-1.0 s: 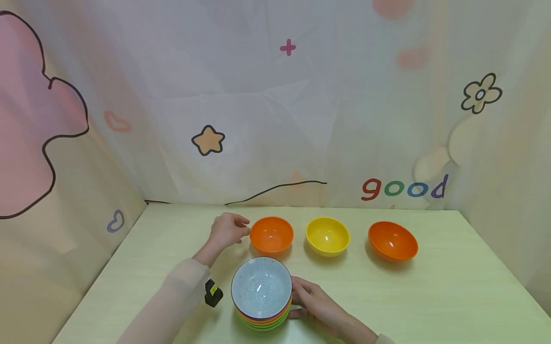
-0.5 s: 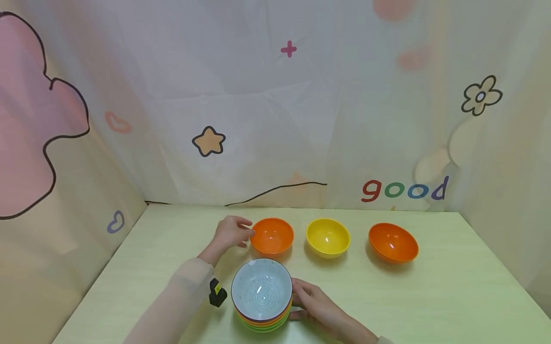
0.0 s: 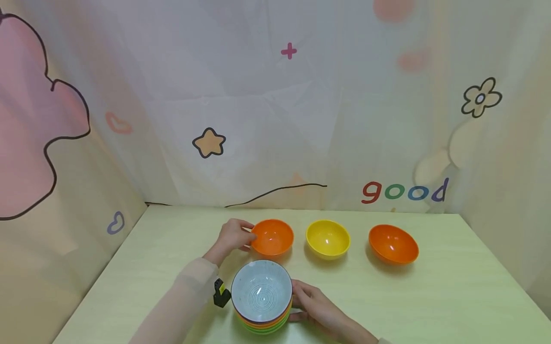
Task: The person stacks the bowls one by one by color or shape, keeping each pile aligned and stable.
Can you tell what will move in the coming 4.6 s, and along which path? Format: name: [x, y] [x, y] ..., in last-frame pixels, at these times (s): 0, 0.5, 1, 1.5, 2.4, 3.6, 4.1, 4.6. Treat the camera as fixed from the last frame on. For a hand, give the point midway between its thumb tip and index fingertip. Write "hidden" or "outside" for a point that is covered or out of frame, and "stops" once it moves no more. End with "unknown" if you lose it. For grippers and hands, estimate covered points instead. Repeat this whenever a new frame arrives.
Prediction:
orange plastic bowl: [272, 239] [272, 239] [274, 240] [266, 237] [256, 230] [259, 243] [260, 259] [261, 274]
left hand: [259, 229] [258, 230] [260, 230] [254, 227] [245, 217] [250, 222] [252, 235] [253, 246]

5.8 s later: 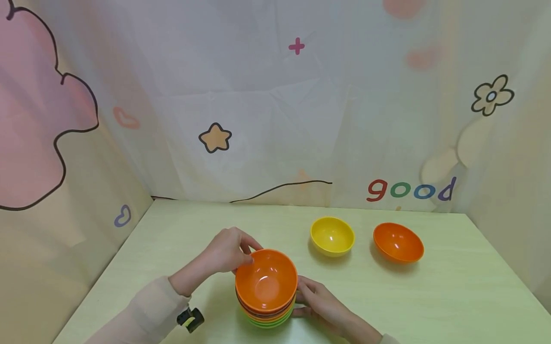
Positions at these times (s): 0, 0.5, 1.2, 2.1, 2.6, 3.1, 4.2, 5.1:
left hand: [260, 252] [261, 252] [261, 251] [260, 248] [249, 247] [244, 255] [249, 268] [249, 268]

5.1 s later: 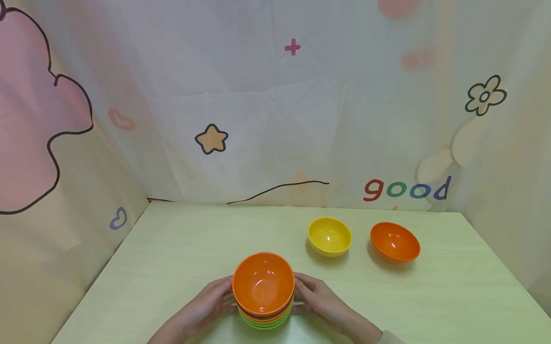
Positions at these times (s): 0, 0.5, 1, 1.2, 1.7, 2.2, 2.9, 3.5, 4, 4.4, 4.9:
right hand: [288, 269] [292, 260] [300, 248] [303, 242] [320, 227] [335, 218] [342, 223] [342, 225] stops

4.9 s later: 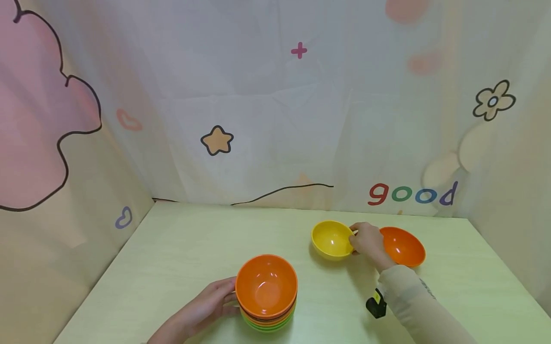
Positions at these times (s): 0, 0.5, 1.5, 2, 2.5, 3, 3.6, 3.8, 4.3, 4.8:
yellow plastic bowl: [333, 240] [333, 240] [331, 240] [330, 239] [324, 239] [320, 238] [315, 237] [312, 237] [301, 243] [286, 254]
right hand: [348, 231] [348, 232] [347, 230] [344, 227] [335, 224] [331, 220] [325, 217] [323, 216] [311, 219] [296, 226]

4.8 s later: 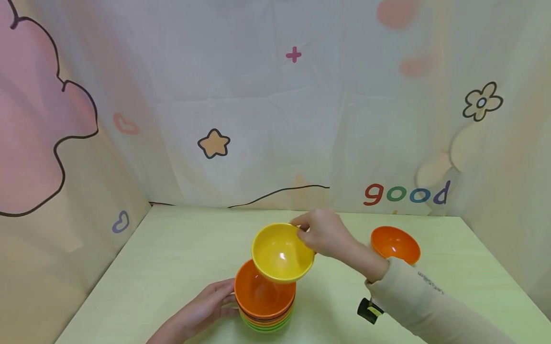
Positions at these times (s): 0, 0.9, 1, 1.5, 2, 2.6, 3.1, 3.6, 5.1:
yellow plastic bowl: [283, 253] [268, 276] [268, 278] [266, 280] stops
right hand: [294, 226] [279, 246] [279, 247] [278, 249] [278, 253] [277, 253] [277, 253] [278, 254] [298, 233]

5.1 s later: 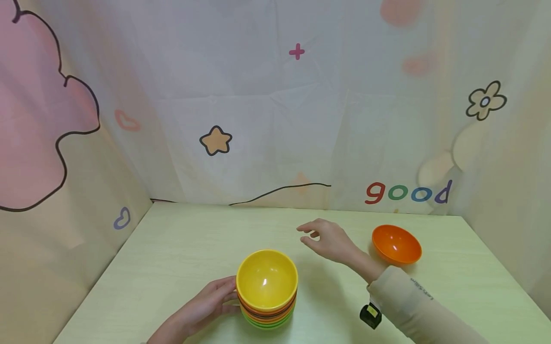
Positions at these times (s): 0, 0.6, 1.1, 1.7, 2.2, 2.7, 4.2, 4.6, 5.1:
right hand: [300, 231] [324, 220] [346, 214] [374, 212] [389, 218] [400, 226] [408, 236] stops

